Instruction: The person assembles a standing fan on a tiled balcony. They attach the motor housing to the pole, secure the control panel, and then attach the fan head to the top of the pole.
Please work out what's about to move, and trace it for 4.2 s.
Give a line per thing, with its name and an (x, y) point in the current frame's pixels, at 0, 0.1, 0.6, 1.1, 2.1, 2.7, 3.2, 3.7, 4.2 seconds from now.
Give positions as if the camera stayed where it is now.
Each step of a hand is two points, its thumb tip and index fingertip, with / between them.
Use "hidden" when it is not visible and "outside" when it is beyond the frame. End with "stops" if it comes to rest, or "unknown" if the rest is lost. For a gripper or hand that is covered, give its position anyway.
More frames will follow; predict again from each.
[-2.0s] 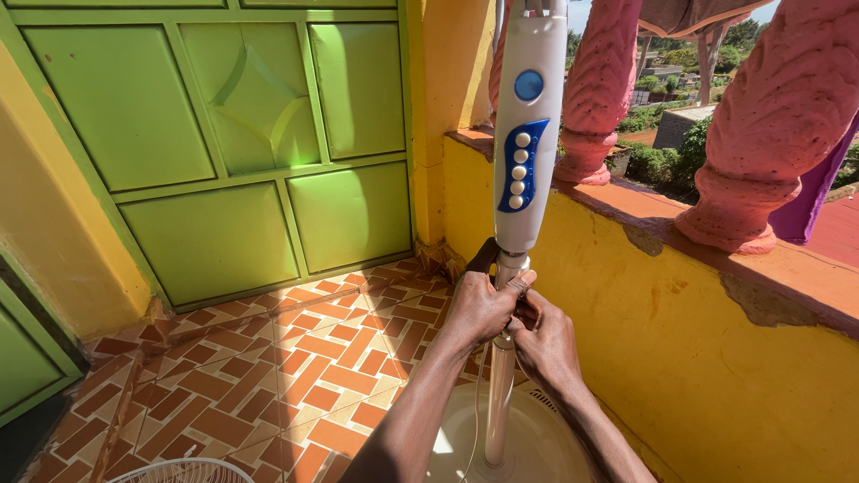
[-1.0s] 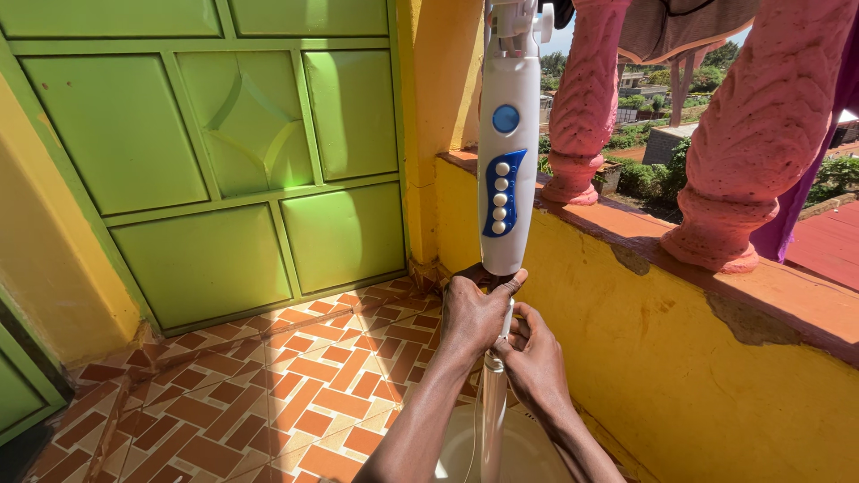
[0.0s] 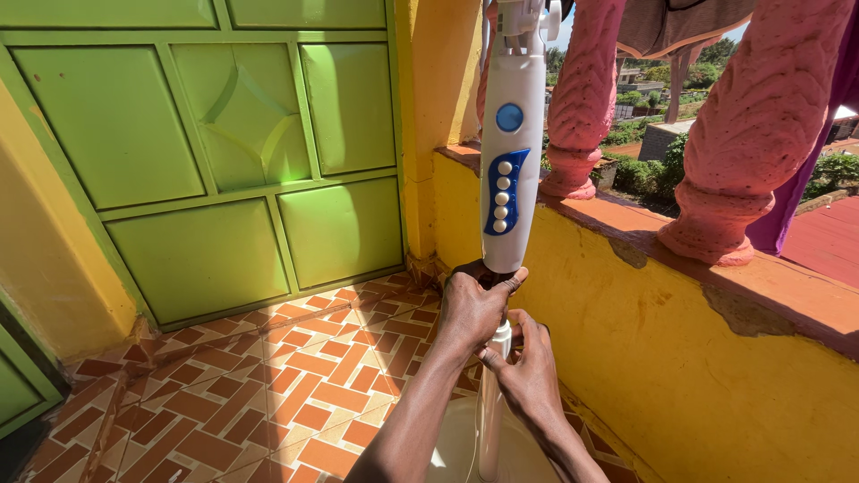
right hand: (482, 353)/(508, 316) (480, 352)/(510, 309) (482, 359)/(515, 317) (485, 352)/(506, 313) (483, 359)/(506, 323) (483, 359)/(504, 323) (485, 357)/(501, 329) (490, 352)/(502, 333) (482, 357)/(493, 333)

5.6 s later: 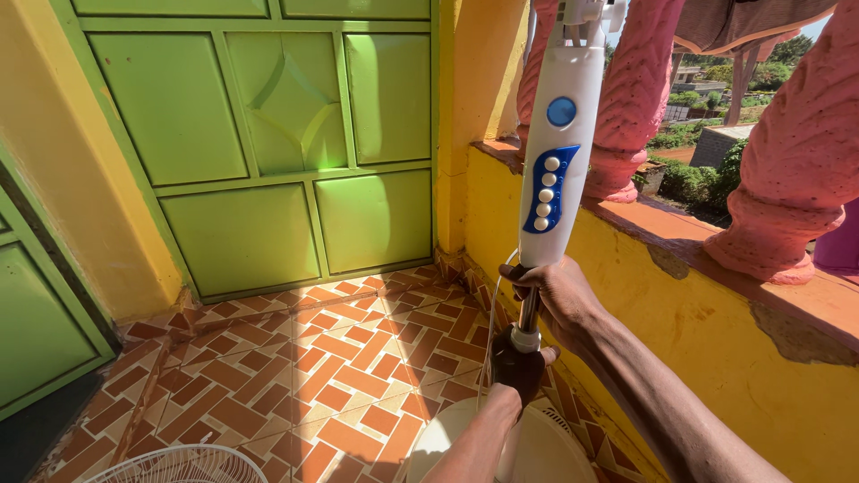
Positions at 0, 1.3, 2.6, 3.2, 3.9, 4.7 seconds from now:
white fan stand with blue control panel: (541, 251) (541, 263) (558, 258) (547, 255) stops
left hand: (554, 352)/(534, 341) (554, 360)/(541, 356) (557, 364)/(548, 360) (553, 343)/(536, 339) (553, 353)/(545, 343) (550, 345)/(537, 342)
right hand: (511, 277)/(521, 270) (499, 258)/(523, 285) (501, 261)/(527, 288) (496, 269)/(518, 288) (504, 279)/(529, 290) (508, 277)/(528, 289)

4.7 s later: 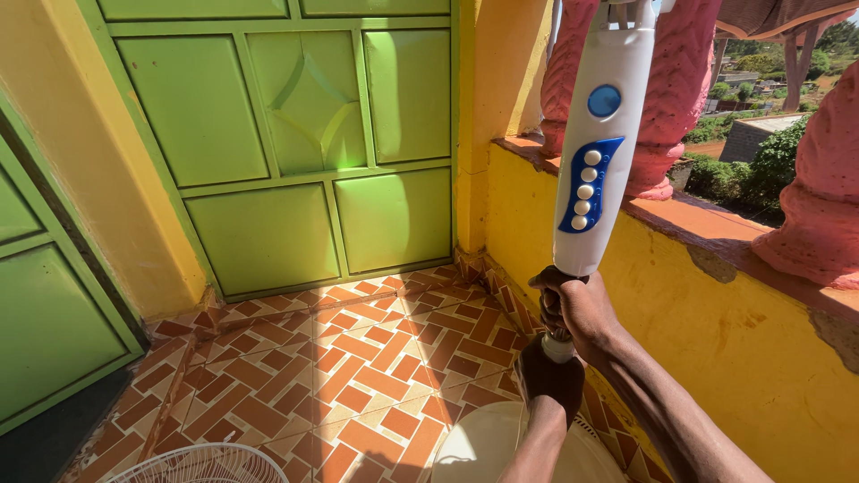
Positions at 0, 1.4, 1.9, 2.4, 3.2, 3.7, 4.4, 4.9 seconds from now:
white fan stand with blue control panel: (576, 259) (574, 313) stops
left hand: (583, 354)/(569, 351) (525, 373)/(527, 371) (263, 462)/(312, 463) outside outside outside outside (381, 480)/(431, 471)
right hand: (538, 283)/(561, 296) (449, 322)/(465, 359) (332, 406)/(328, 425) outside outside outside (389, 461)/outside outside

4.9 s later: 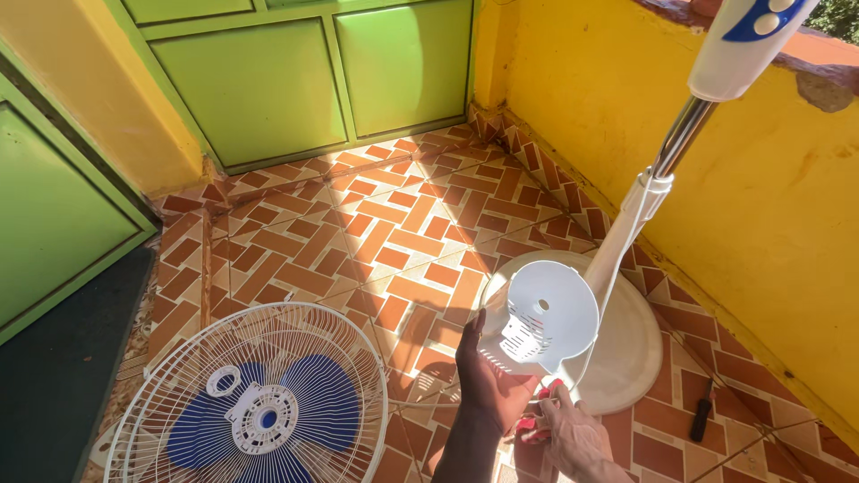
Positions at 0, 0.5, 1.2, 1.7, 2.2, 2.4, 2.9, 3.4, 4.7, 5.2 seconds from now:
white plastic motor cover: (540, 319) (633, 316) (739, 313) (746, 347) (749, 362) (742, 368) (705, 318) (717, 310) (743, 319) (762, 314)
red and white cloth: (540, 413) (744, 346) (696, 276) (692, 328) (687, 378) (685, 398) (815, 278) (690, 288) hidden (683, 335)
left hand: (472, 316)/(512, 305) (552, 297)/(600, 288) (657, 285)/(696, 301) (685, 309)/(701, 328) (700, 306)/(694, 323) (686, 305)/(687, 318) (626, 282)/(671, 302) (646, 291)/(682, 305) (661, 286)/(693, 301) (669, 295)/(715, 295)
right hand: (546, 437)/(536, 401) (787, 355)/(755, 337) (696, 349)/(695, 346) (699, 361)/(683, 352) (699, 381)/(685, 362) (702, 386)/(687, 377) outside/(829, 269) (697, 306)/(676, 300) (688, 326)/(675, 311) (704, 306)/(680, 316)

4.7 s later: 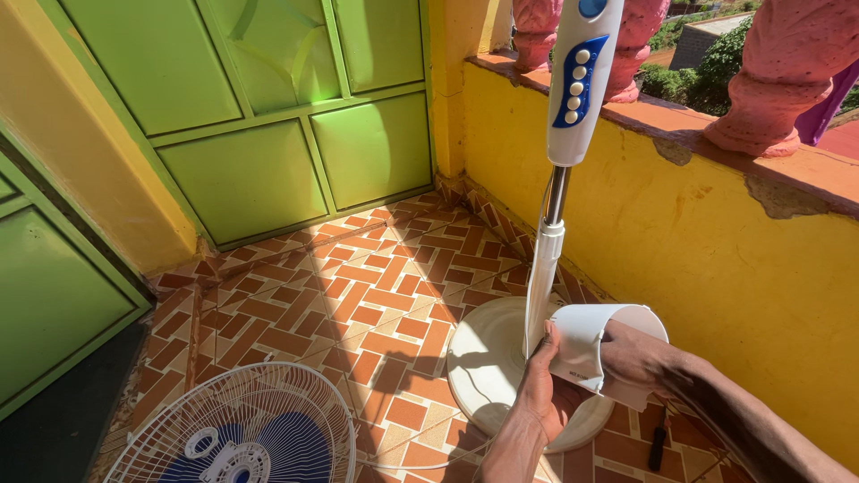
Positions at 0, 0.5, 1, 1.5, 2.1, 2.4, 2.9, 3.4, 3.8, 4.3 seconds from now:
white plastic motor cover: (600, 343) (603, 337) (570, 346) (578, 334) (592, 346) (565, 336) (583, 346) (580, 346) (565, 331) (577, 331)
red and white cloth: hidden (581, 364) (557, 394) (562, 361) (561, 366) (560, 369) (582, 409) (563, 392) (547, 378) (553, 381)
left hand: (544, 322)/(583, 334) (542, 328)/(592, 327) (521, 333)/(571, 340) (525, 325)/(566, 321) (551, 328)/(583, 333) (529, 319)/(565, 332) (548, 328)/(569, 335) (565, 335)/(546, 340) (523, 324)/(562, 335) (526, 325)/(566, 344)
right hand: (569, 354)/(569, 343) (585, 337)/(573, 347) (566, 370)/(562, 366) (559, 343)/(553, 355) (583, 374)/(587, 365) (553, 361)/(551, 356) (578, 381)/(580, 395) (571, 388)/(579, 404) (553, 373)/(541, 373) (558, 352)/(558, 356)

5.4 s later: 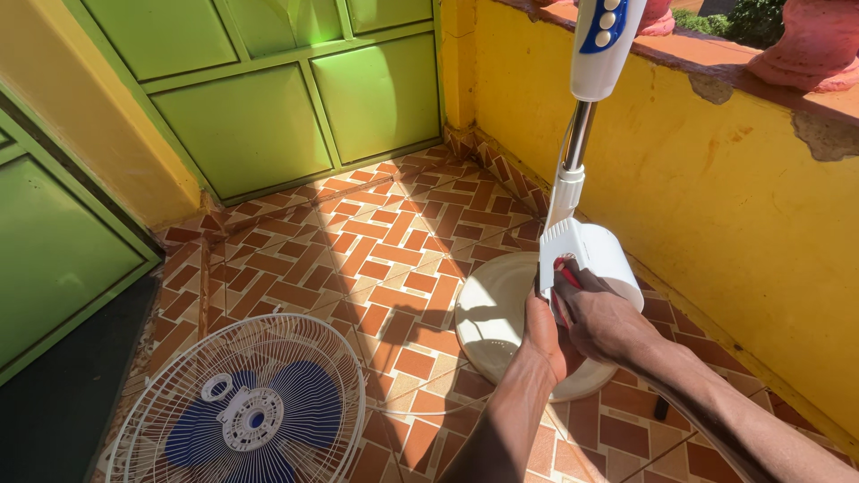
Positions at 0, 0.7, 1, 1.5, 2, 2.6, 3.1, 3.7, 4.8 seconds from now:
white plastic motor cover: (588, 266) (610, 277) (593, 280) (633, 279) (614, 288) (607, 300) (608, 300) (598, 313) (581, 305)
red and white cloth: (568, 275) (590, 274) (566, 297) (603, 284) hidden hidden (573, 340) (561, 356) (540, 360)
left hand: (546, 267)/(592, 268) (562, 280)/(602, 279) (558, 284)/(594, 281) (589, 291)/(631, 285) (562, 271)/(607, 282) (586, 283)/(574, 287) (570, 282)/(596, 287) (566, 282)/(576, 287) (561, 283)/(566, 289)
right hand: (577, 310)/(559, 284) (583, 313)/(578, 292) (577, 339)/(564, 299) (610, 311)/(606, 269) (593, 332)/(592, 308) (579, 338)/(575, 314) (584, 351)/(587, 337) (568, 349)/(572, 353) (555, 352)/(561, 357)

